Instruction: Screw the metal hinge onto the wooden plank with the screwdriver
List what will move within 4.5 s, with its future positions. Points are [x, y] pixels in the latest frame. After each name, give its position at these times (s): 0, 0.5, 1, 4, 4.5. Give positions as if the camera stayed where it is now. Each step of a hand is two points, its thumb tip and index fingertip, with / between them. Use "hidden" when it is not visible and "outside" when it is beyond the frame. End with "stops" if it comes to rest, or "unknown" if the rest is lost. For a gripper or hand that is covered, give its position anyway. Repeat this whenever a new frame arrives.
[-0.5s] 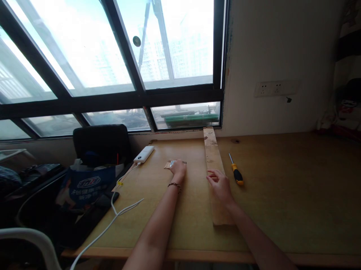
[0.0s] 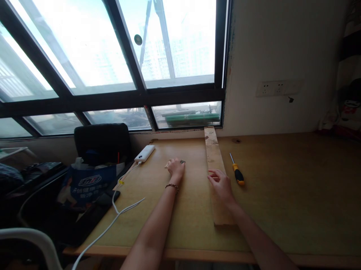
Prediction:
long wooden plank: [216, 167] [216, 167] [216, 167] hidden [147, 170]
left hand: [183, 163]/[178, 162] [179, 167]/[168, 166] [178, 167]/[168, 165] unknown
right hand: [209, 176]/[208, 171] [209, 177]/[207, 172] [209, 177]/[207, 173] [236, 173]/[237, 169] [236, 175]/[239, 170]

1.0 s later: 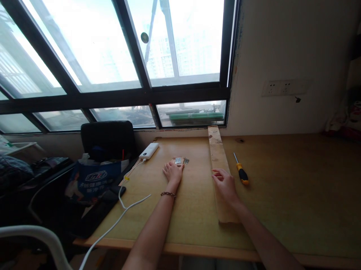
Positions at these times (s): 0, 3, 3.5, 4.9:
long wooden plank: [220, 166] hidden [152, 167] [152, 167]
yellow and black screwdriver: [240, 170] [240, 169] [240, 169] [190, 166]
right hand: [214, 175]/[212, 171] [240, 172]/[241, 169] [240, 174]/[243, 170] [220, 175]/[220, 181]

